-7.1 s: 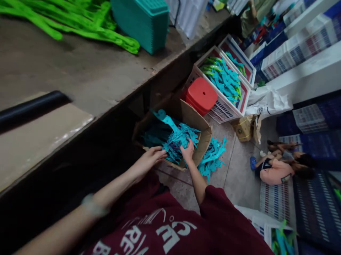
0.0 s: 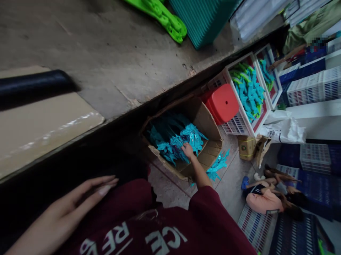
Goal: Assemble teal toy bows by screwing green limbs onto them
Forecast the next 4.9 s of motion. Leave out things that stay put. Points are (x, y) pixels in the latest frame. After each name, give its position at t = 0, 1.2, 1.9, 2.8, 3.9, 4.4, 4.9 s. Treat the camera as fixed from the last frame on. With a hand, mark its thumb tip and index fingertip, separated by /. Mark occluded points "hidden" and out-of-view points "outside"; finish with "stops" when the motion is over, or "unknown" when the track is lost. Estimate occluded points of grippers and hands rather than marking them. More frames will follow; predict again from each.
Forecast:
teal toy bow body: hidden (194, 136) (205, 154) (194, 148) (186, 147) (184, 146) (187, 149)
left hand: (106, 188)/(113, 180) (121, 194)/(131, 183) (169, 187)/(170, 184) (191, 158)/(190, 159) (186, 155)/(185, 154) (185, 154)/(184, 154) (189, 159)/(188, 159)
right hand: (179, 147)/(181, 144) (189, 144)/(191, 142) (205, 149)/(207, 148) (191, 153)/(190, 152) (180, 167)/(182, 163) unknown

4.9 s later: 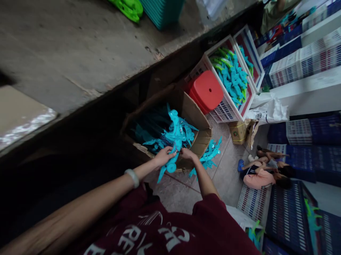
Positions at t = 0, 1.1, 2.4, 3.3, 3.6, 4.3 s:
teal toy bow body: (176, 142) (13, 173) outside outside stops
right hand: (176, 151)/(176, 150) outside/(194, 199) unknown

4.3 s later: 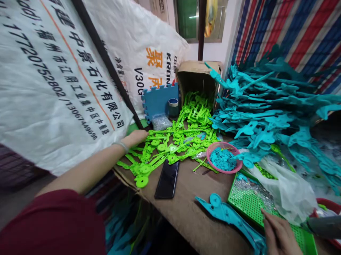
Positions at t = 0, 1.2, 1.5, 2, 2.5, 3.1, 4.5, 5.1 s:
green toy bow limb: hidden (253, 244) (252, 244) (250, 242) (244, 238) (259, 250) (256, 242) outside
right hand: (263, 221)/(259, 211) outside outside outside outside (285, 243)/(274, 241) (269, 252)/(262, 247) outside/(268, 254)

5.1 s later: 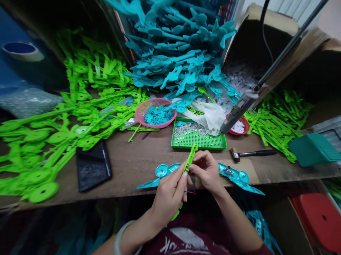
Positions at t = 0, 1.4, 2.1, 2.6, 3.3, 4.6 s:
teal toy bow body: (202, 169) (216, 171) (218, 174) (219, 174) (222, 174) (209, 172)
green toy bow limb: (184, 176) (156, 162) (156, 165) (155, 166) (157, 165) (160, 167)
left hand: (186, 174)/(193, 162) (168, 167)/(165, 169) (157, 183)/(164, 176) (160, 175)/(161, 175) (164, 173)/(167, 177) (184, 179)/(185, 177)
right hand: (188, 167)/(192, 164) (183, 179)/(179, 181) (173, 178)/(172, 181) (174, 173)/(174, 177) (175, 175)/(176, 178) (197, 170)/(195, 172)

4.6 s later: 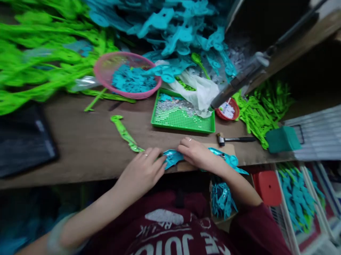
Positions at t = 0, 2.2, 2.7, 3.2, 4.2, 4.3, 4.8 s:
teal toy bow body: (193, 155) (201, 155) (202, 157) (190, 154) (191, 154) stops
right hand: (181, 153)/(179, 155) (226, 159)/(223, 157) (226, 139)/(223, 136) (170, 157)/(172, 161) (171, 153)/(174, 157) (171, 153)/(173, 157) (174, 159)/(174, 157)

